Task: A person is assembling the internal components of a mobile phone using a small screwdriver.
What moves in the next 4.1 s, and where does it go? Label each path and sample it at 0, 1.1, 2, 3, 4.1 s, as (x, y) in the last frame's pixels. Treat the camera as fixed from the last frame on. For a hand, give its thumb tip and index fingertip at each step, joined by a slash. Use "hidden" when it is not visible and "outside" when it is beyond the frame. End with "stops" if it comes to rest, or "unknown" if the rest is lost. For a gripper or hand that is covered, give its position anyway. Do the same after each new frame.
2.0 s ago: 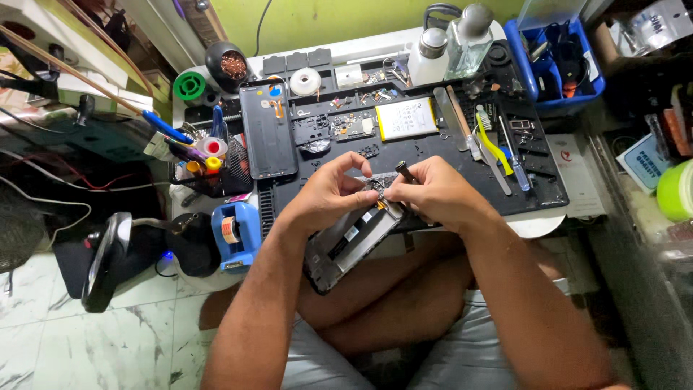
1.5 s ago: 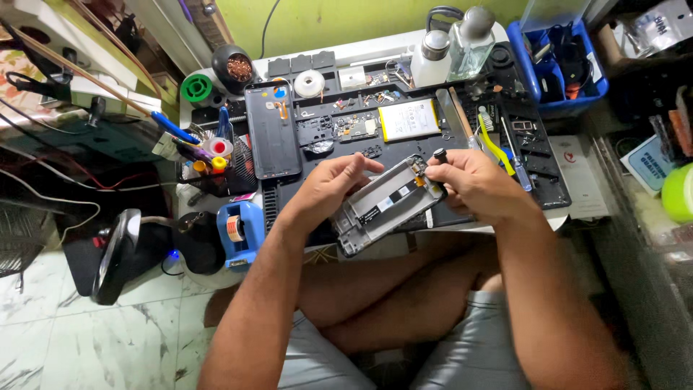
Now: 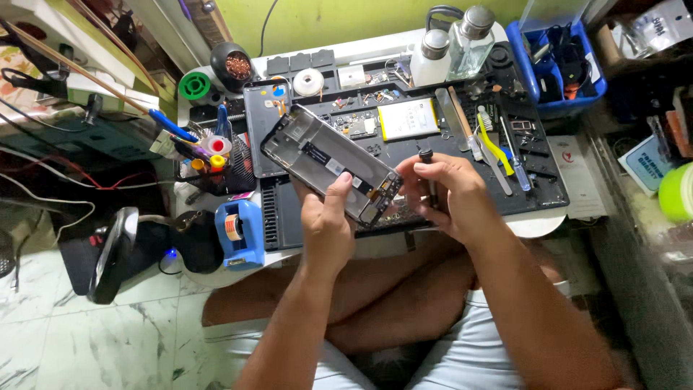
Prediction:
open phone chassis: (330, 165) (355, 170) (349, 163) stops
left hand: (342, 191)/(319, 182) (391, 209)/(351, 158) (391, 211)/(320, 139) (390, 206)/(308, 130) (379, 208)/(309, 132)
right hand: (423, 166)/(403, 172) (397, 190)/(394, 181) (395, 188)/(391, 168) (397, 206)/(390, 173) (391, 195)/(391, 174)

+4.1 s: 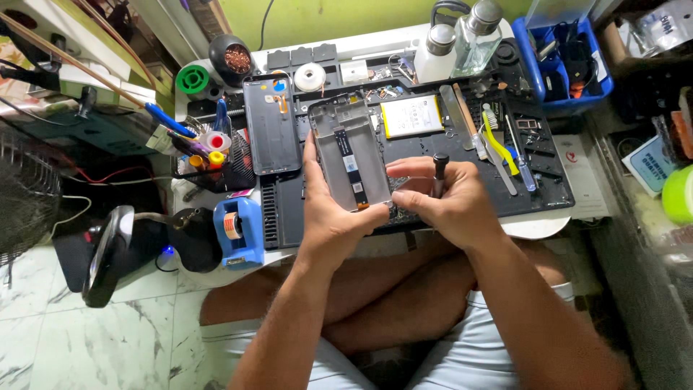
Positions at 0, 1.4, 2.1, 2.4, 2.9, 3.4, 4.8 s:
open phone chassis: (350, 160) (386, 193) (374, 216) (344, 208) (320, 201) (321, 206) (316, 199)
small precision screwdriver: (439, 178) (459, 157) (441, 174) (468, 135) (435, 171) (437, 168) (450, 169)
small black phone speaker module: hidden hidden (367, 151) (367, 151) (367, 151) (367, 151) (353, 156)
left hand: (382, 208)/(311, 129) (406, 247)/(366, 152) (409, 216)/(371, 188) (371, 190)/(333, 180) (313, 175)/(299, 169) (311, 192)/(297, 175) (314, 210)/(284, 169)
right hand: (394, 195)/(394, 173) (418, 174)/(418, 152) (405, 194)/(402, 188) (467, 146)/(465, 127) (424, 176)/(418, 163) (421, 176)/(422, 152) (360, 159)/(356, 152)

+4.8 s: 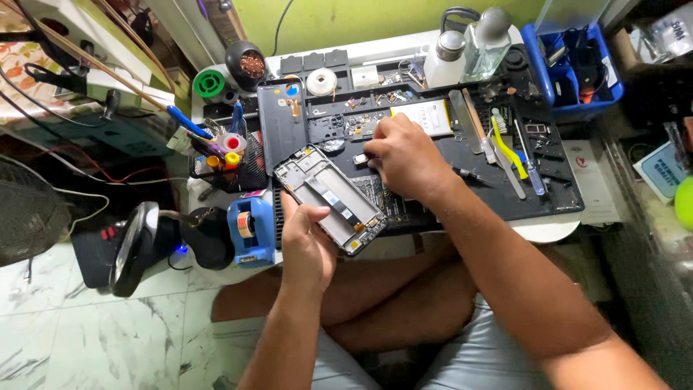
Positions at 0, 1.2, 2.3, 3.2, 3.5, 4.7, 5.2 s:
open phone chassis: (329, 199) (322, 170) (340, 175) (349, 172) (349, 173) (348, 170) (349, 160)
small black phone speaker module: (366, 158) (381, 174) (402, 174) (403, 211) (400, 208) (396, 205) (397, 201)
left hand: (328, 209)/(298, 169) (360, 206)/(294, 165) (365, 221)/(297, 166) (364, 223)/(307, 154) (374, 230)/(310, 157) (395, 217)/(310, 153) (382, 214)/(307, 156)
right hand: (371, 161)/(368, 154) (388, 199)/(379, 179) (409, 168)/(399, 162) (418, 199)/(405, 192) (414, 193)/(405, 184) (408, 195)/(407, 180) (409, 181)/(401, 182)

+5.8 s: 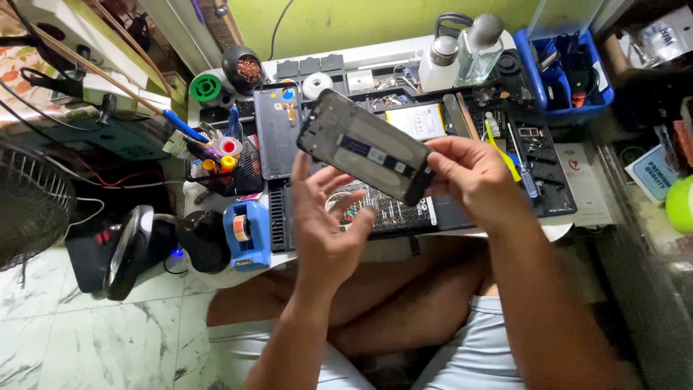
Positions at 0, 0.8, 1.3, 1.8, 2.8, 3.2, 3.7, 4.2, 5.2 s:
open phone chassis: (366, 146) (372, 208) stops
small precision screwdriver: hidden (440, 171) (468, 133) (466, 132) (450, 145) (451, 144) (459, 142) (445, 149) (428, 152)
small black phone speaker module: (419, 184) (417, 204) stops
left hand: (370, 210)/(301, 150) (394, 228)/(391, 189) (388, 231)/(387, 212) (409, 191)/(409, 180) (409, 183)/(410, 177) (410, 178)/(408, 174) (417, 197)/(418, 193) (414, 198)/(413, 200) (408, 207)/(413, 196)
right hand: (431, 154)/(417, 150) (450, 176)/(446, 160) (457, 137)/(453, 138) (456, 131)/(459, 134) (430, 148)/(437, 148) (433, 153)/(436, 148) (438, 146)/(446, 145) (425, 158)/(433, 153) (419, 162)/(416, 144)

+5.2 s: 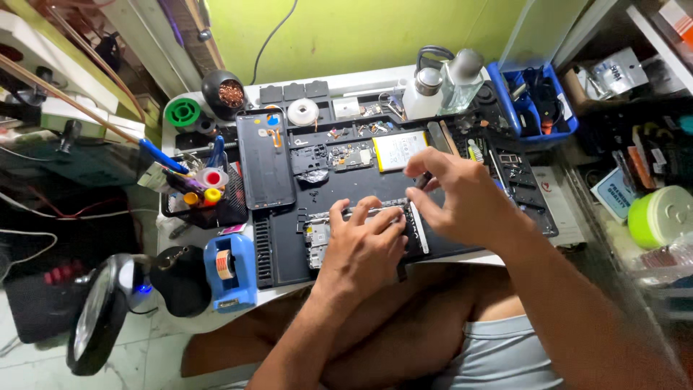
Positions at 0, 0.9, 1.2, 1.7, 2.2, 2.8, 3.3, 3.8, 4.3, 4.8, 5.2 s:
small precision screwdriver: (422, 182) (424, 184) (420, 182) (418, 183) (456, 169) (440, 190) (442, 192) (439, 200) (440, 204) stops
left hand: (401, 236)/(405, 224) (402, 240)/(404, 230) (395, 266)/(399, 233) (381, 262)/(385, 227) (384, 262)/(385, 219) (394, 221)/(390, 203) (392, 220)/(392, 218) (392, 221)/(394, 221) (394, 225)/(395, 225) (395, 227)/(398, 224) (402, 234)/(395, 219)
right hand: (412, 191)/(408, 173) (410, 187)/(421, 178) (408, 187)/(416, 175) (409, 192)/(408, 177) (444, 165)/(463, 147) (435, 179)/(449, 162) (422, 190)/(440, 169) (422, 198)/(439, 175) (421, 207)/(433, 181) (426, 201)/(441, 179) (425, 203)/(440, 178)

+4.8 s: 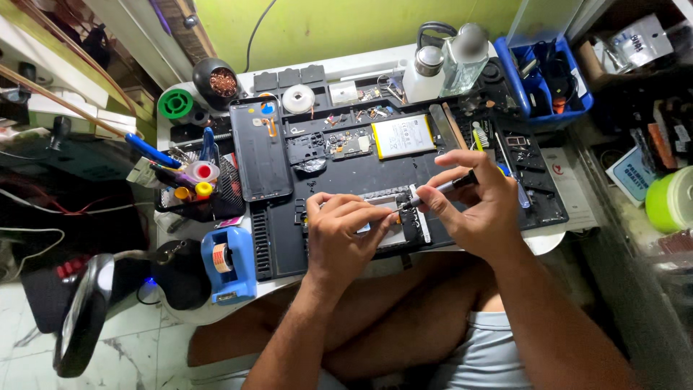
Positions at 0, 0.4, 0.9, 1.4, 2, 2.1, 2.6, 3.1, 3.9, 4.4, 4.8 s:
small precision screwdriver: (440, 191) (442, 192) (442, 203) (442, 200) (442, 200) (443, 200) (443, 203) (443, 203) (443, 204) (437, 204) (419, 204)
left hand: (393, 217)/(395, 214) (400, 225)/(392, 209) (399, 236)/(392, 217) (399, 233)/(399, 213) (399, 223)/(399, 221) (397, 225)/(397, 223) (399, 225)/(395, 224) (399, 224)/(396, 223) (402, 229)/(395, 224) (404, 235)/(393, 218) (404, 237)/(399, 213)
right hand: (424, 189)/(440, 166) (423, 192)/(439, 165) (423, 202)/(424, 179) (424, 199)/(435, 171) (426, 200)/(438, 172) (426, 203)/(438, 172) (425, 202)/(438, 175) (427, 201)/(438, 173) (423, 204)/(430, 179) (419, 203)/(418, 181) (406, 215)/(412, 198)

